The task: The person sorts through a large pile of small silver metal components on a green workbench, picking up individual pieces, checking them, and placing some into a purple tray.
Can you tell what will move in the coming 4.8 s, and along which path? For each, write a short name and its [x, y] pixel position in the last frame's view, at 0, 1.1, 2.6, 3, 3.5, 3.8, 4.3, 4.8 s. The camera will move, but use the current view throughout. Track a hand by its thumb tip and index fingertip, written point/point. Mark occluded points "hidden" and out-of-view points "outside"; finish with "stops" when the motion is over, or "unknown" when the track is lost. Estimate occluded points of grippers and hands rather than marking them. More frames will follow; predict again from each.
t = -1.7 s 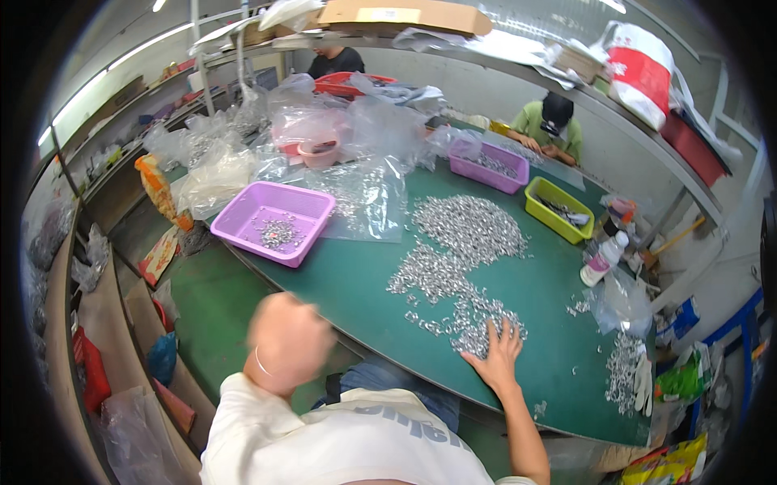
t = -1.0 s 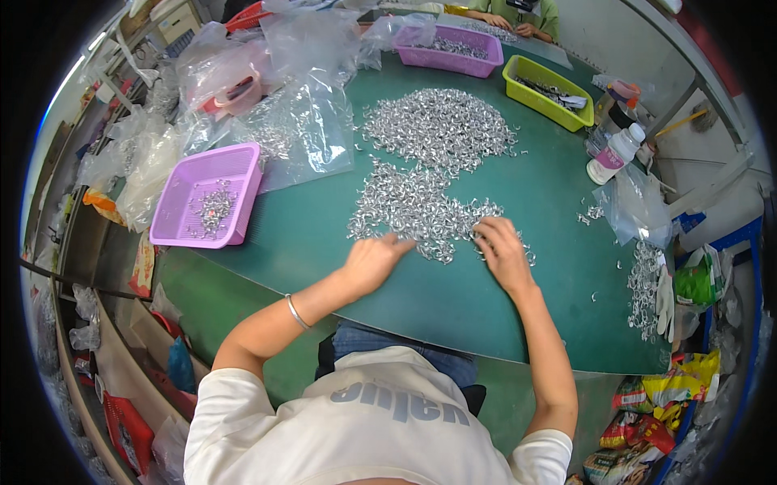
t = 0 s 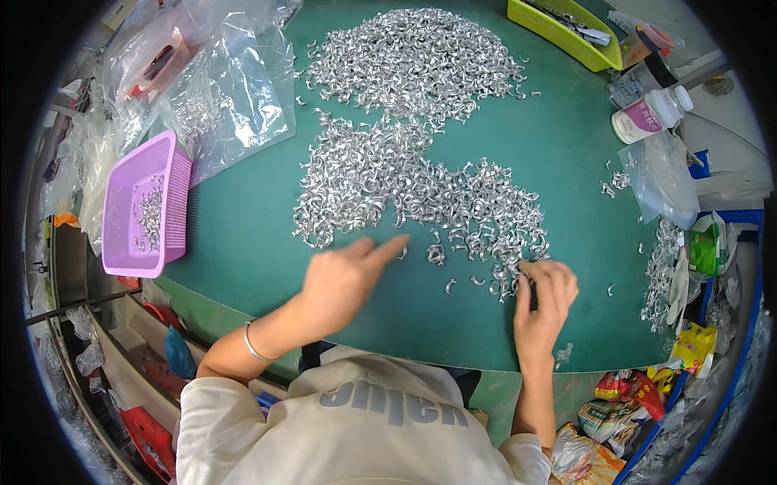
handful of small silver metal pieces: hidden hidden [474, 279] [482, 298] [481, 290] [469, 288] [460, 288] [451, 289]
small curved silver metal piece: hidden hidden [554, 274] [533, 302] [535, 303] [607, 191] hidden hidden
left hand: [374, 266]/[404, 236] [420, 306]/[434, 291] [512, 290]/[523, 271] [518, 309]/[530, 294] [521, 301]/[530, 287] [495, 295]/[507, 279] [471, 289]/[493, 274] [481, 294]/[483, 291]
right hand: [523, 279]/[525, 266] [606, 198]/[609, 198] [560, 277]/[551, 268] [534, 306]/[536, 294] [535, 312]/[540, 295] [604, 201]/[607, 195] [532, 291]/[538, 270] [560, 283]/[563, 277]

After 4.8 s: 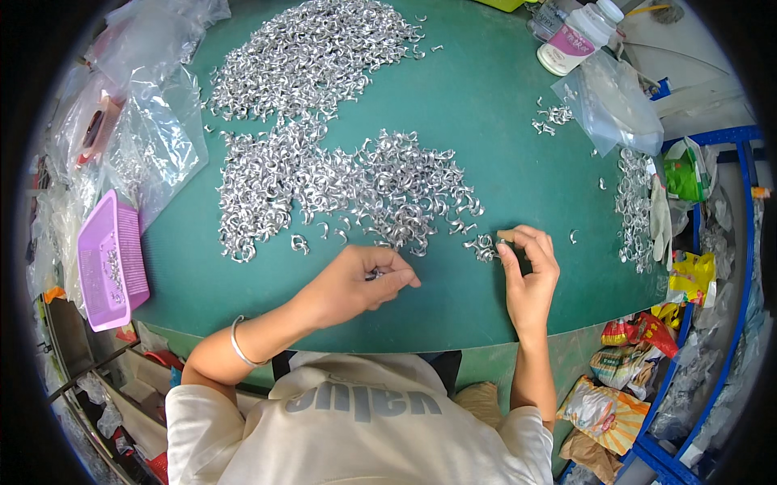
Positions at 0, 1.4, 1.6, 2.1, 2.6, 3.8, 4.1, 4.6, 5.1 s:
handful of small silver metal pieces: [374, 275] [401, 304] [399, 320] [402, 309] hidden [407, 310] [410, 302] [399, 312] [411, 302]
small curved silver metal piece: [499, 241] [455, 310] [437, 310] hidden hidden hidden hidden hidden hidden
small curved silver metal piece: hidden hidden hidden [494, 263] [494, 268] [466, 313] [456, 315] hidden hidden
small curved silver metal piece: hidden hidden hidden hidden hidden hidden hidden [494, 257] [467, 305]
left hand: [407, 274]/[412, 270] [437, 308]/[440, 308] [426, 300]/[428, 311] [421, 269]/[436, 298] [430, 281]/[445, 293] [449, 317]/[451, 312] [438, 306]/[444, 313] [421, 272]/[412, 302] [448, 302]/[456, 297]
right hand: [506, 243]/[508, 236] [445, 316]/[454, 302] [450, 317]/[459, 306] [504, 272]/[510, 258] [497, 272]/[502, 260] [462, 317]/[457, 312] [468, 309]/[469, 304] [495, 268]/[501, 260] [479, 306]/[464, 299]

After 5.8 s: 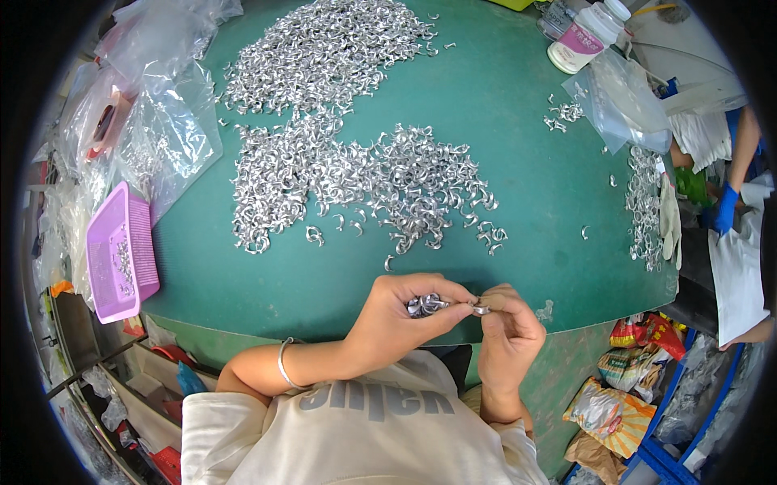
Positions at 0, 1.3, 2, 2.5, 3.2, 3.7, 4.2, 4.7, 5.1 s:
handful of small silver metal pieces: [425, 306] [414, 296] [429, 298] [424, 311] [419, 323] [420, 324] [295, 270] [363, 282] [417, 289]
small curved silver metal piece: hidden [501, 250] [482, 300] [482, 312] [484, 321] [480, 331] [348, 247] hidden hidden
small curved silver metal piece: hidden hidden hidden hidden hidden hidden hidden [490, 239] [470, 290]
left hand: [463, 308]/[468, 303] [435, 271]/[447, 291] [471, 306]/[470, 299] [470, 322]/[474, 308] [466, 331]/[475, 315] [462, 331]/[474, 319] [324, 263]/[327, 256] [167, 248]/[178, 238] [452, 299]/[460, 283]
right hand: [476, 311]/[482, 301] [500, 263]/[511, 248] [484, 301]/[493, 283] [477, 315]/[487, 299] [478, 325]/[495, 310] [471, 333]/[491, 324] [501, 277]/[515, 252] [499, 244]/[501, 235] [470, 293]/[485, 271]

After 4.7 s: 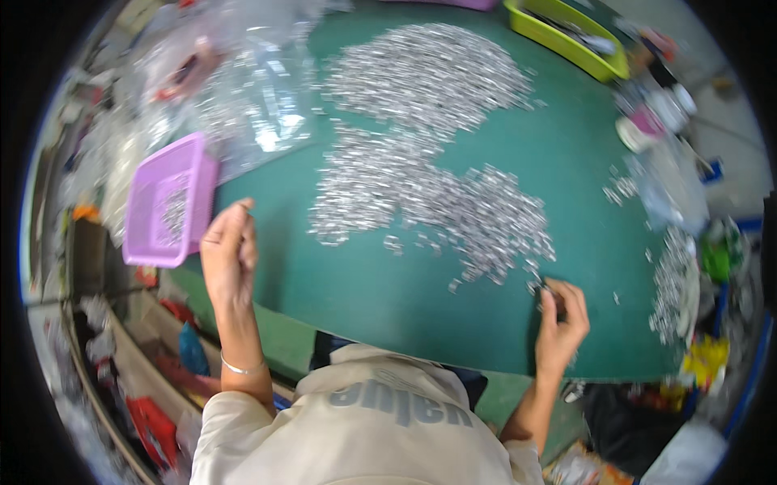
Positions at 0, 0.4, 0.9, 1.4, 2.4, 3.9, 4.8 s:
handful of small silver metal pieces: [436, 299] [477, 317] [479, 321] [476, 329] [474, 334] [475, 322] [470, 336]
small curved silver metal piece: [540, 287] [519, 328] [517, 342] [518, 349] [517, 354] hidden hidden
left hand: [238, 211]/[250, 205] [505, 332]/[514, 320] [504, 336]/[511, 333] [504, 346]/[511, 344] [503, 354]/[515, 349] [510, 337]/[518, 323] [504, 346]/[517, 335]
right hand: [547, 294]/[551, 286] [519, 330]/[535, 314] [505, 348]/[535, 329] [507, 353]/[535, 341] [505, 359]/[527, 350] [537, 333]/[528, 320] [513, 346]/[524, 337]

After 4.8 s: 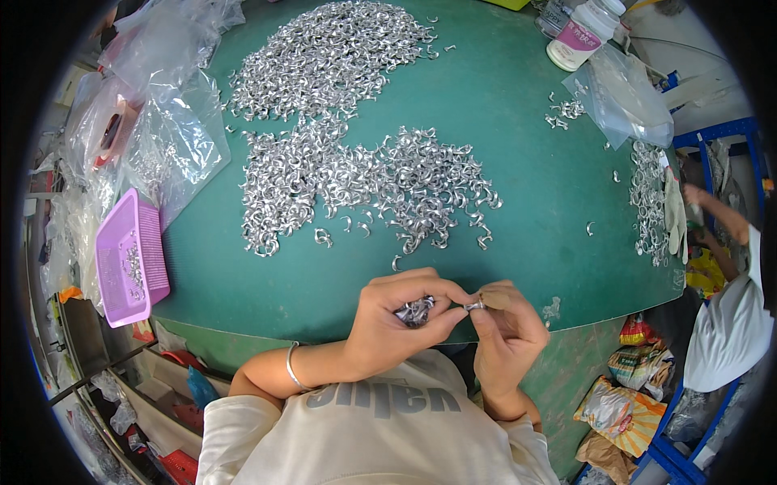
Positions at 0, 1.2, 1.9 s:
handful of small silver metal pieces: [414, 312] [414, 278] [411, 278]
small curved silver metal piece: hidden [500, 250] [476, 246]
left hand: [457, 313]/[466, 298] [447, 275]/[456, 276] [445, 276]/[452, 273]
right hand: [469, 310]/[478, 298] [502, 258]/[507, 249] [483, 263]/[485, 251]

